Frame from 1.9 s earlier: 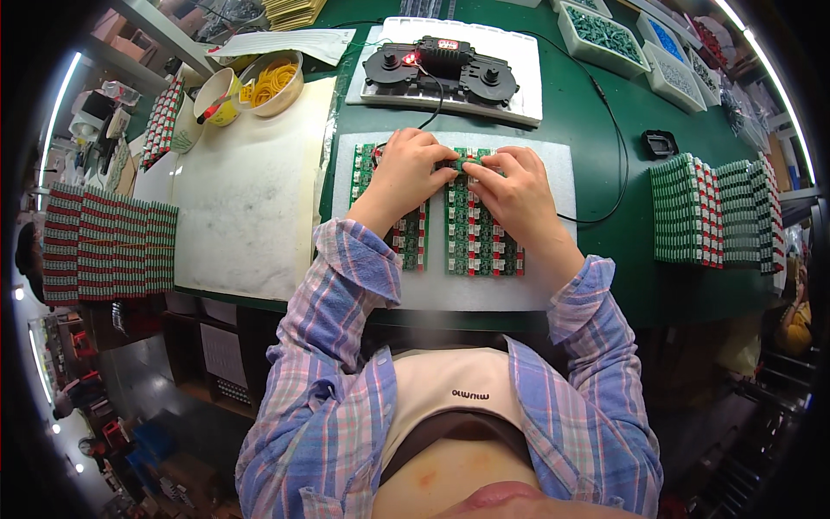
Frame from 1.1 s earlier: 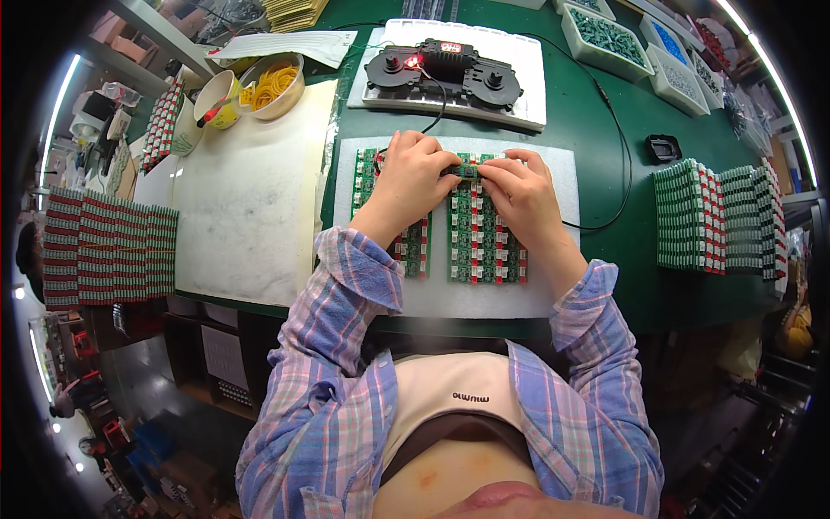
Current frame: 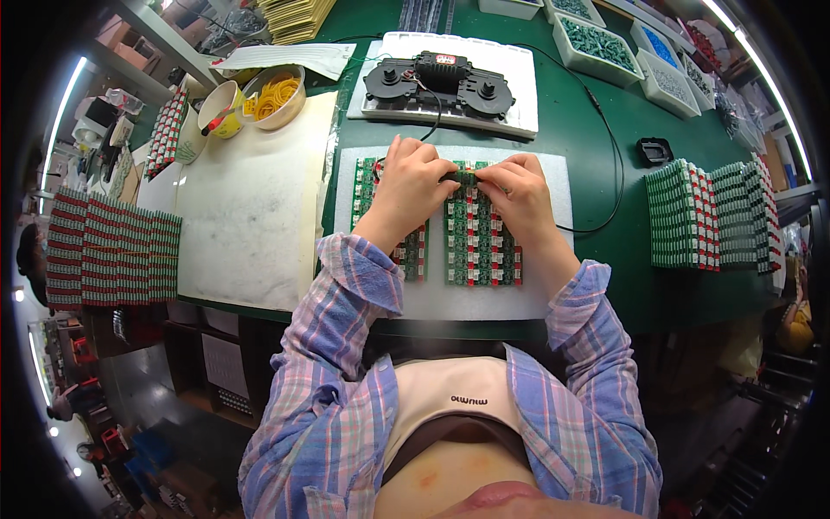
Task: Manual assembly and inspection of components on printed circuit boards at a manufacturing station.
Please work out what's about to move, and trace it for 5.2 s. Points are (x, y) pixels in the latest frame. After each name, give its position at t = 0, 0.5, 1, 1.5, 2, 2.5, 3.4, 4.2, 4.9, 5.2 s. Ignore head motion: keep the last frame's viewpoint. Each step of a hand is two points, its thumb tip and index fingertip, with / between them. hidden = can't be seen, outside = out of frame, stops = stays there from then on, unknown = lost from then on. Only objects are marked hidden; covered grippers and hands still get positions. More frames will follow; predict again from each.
small green wired test probe board: (464, 178) (463, 193) (457, 192) (461, 195) (463, 193) (462, 190) (464, 206) stops
left hand: (453, 184)/(452, 170) (450, 201)/(448, 189) (449, 199)/(446, 187) (450, 201)/(447, 189) (448, 198)/(450, 185) (449, 197)/(452, 184) (451, 212)/(456, 200) stops
right hand: (480, 188)/(476, 181) (481, 202)/(478, 198) (477, 209)/(472, 194) (481, 205)/(477, 193) (484, 211)/(476, 192) (483, 205)/(476, 188) (481, 213)/(478, 206) (477, 220)/(473, 205) stops

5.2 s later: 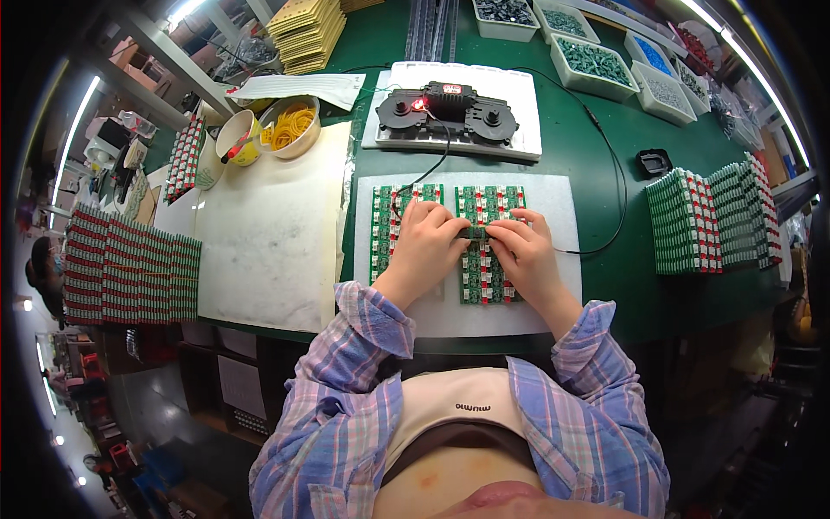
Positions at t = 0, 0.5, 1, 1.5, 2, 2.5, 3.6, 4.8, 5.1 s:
small green wired test probe board: (475, 232) (474, 232) (478, 232) (476, 245) (474, 249) (470, 246) (477, 245) (478, 263) (476, 263)
left hand: (462, 240)/(465, 225) (462, 241)/(466, 225) (464, 241)/(467, 228) (463, 254)/(468, 239) (465, 254)/(469, 239) (416, 229)/(413, 206) (463, 254)/(469, 240) (464, 271)/(469, 255) (463, 271)/(468, 256)
right hand: (494, 243)/(489, 231) (492, 244)/(487, 233) (494, 242)/(491, 235) (494, 253)/(491, 247) (491, 264)/(485, 246) (490, 260)/(485, 243) (494, 259)/(488, 246) (495, 273)/(488, 262) (490, 276)/(485, 261)

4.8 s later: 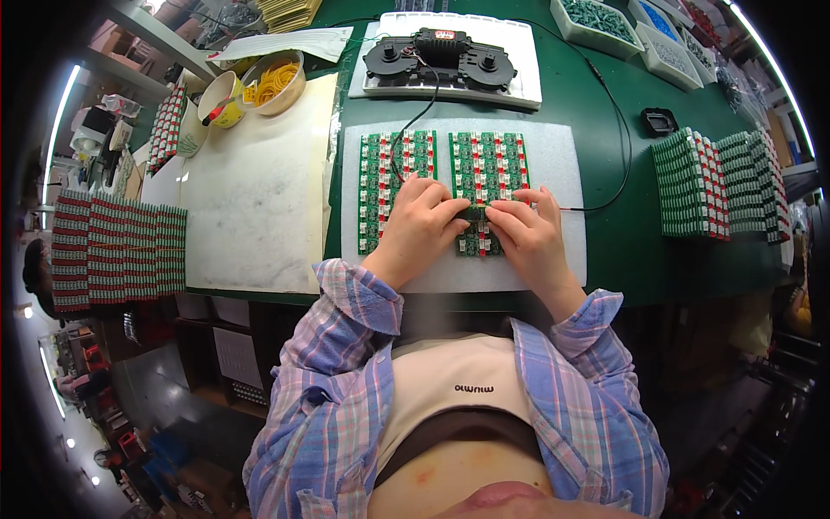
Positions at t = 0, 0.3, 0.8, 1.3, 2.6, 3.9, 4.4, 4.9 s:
right hand: (493, 225)/(486, 212) (488, 227)/(482, 211) (492, 223)/(485, 208) (492, 223)/(486, 210) (496, 235)/(490, 228) stops

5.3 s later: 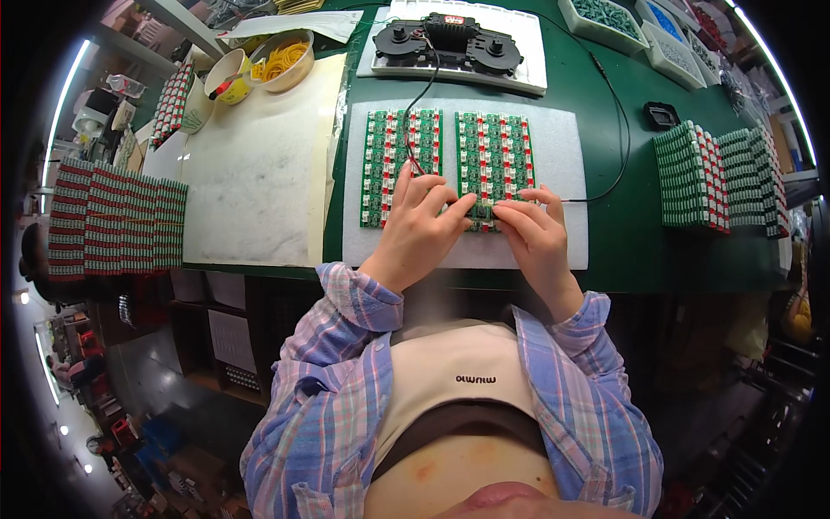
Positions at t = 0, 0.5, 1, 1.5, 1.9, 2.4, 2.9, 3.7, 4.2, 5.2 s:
small green wired test probe board: (481, 211) (480, 224) (479, 223) (479, 223) (480, 223) (480, 222) (481, 222) (430, 216) (430, 222) (436, 218)
left hand: (464, 217)/(470, 198) (464, 234)/(472, 216) (464, 233)/(473, 213) (464, 236)/(478, 212) (463, 236)/(476, 211) (463, 235)/(474, 211) (465, 232)/(474, 213) (413, 227)/(421, 205) (417, 233)/(423, 213) (426, 233)/(433, 209)
right hand: (498, 221)/(495, 210) (498, 235)/(493, 224) (492, 242)/(486, 225) (495, 237)/(488, 215) (497, 236)/(493, 218) (498, 237)/(492, 223) (499, 232)/(494, 223) (449, 228)/(444, 217) (451, 232)/(446, 220) (457, 233)/(449, 214)

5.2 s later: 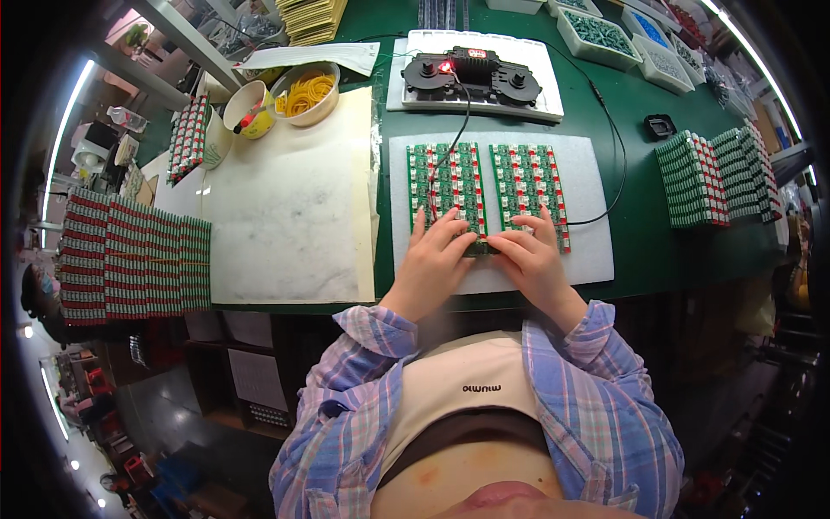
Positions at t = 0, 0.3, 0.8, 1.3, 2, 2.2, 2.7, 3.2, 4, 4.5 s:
left hand: (467, 261)/(474, 238) (471, 260)/(476, 237) (458, 263)/(466, 241) (455, 264)/(464, 242) (462, 254)/(468, 232) (459, 243)/(467, 223) stops
right hand: (497, 258)/(489, 241) (500, 257)/(492, 242) (490, 261)/(484, 249) (493, 257)/(484, 249) (494, 248)/(489, 239) (491, 240)/(487, 232) (494, 243)/(488, 233) (490, 243)/(482, 227) (493, 243)/(485, 230) (499, 245)/(491, 233)

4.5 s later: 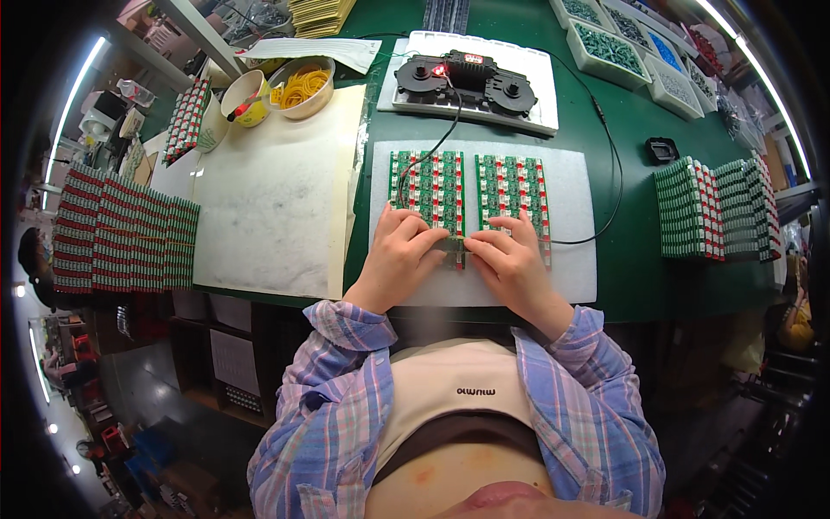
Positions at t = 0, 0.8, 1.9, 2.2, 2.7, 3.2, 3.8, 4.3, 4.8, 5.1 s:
small green wired test probe board: (451, 243) (455, 226) (450, 227) (452, 227) (452, 227) (452, 230) (452, 212) stops
left hand: (439, 251)/(445, 233) (440, 238)/(448, 219) (439, 237)/(446, 219) (438, 238)/(443, 220) (438, 239)/(444, 220) (436, 235)/(444, 219) (441, 220)/(445, 206) stops
right hand: (475, 256)/(468, 243) (477, 236)/(468, 227) (473, 235)/(463, 222) (475, 235)/(467, 225) (476, 238)/(467, 229) (476, 233)/(471, 227) (475, 221)/(467, 211) (470, 225)/(459, 209) (476, 222)/(467, 210) (475, 223)/(467, 211)

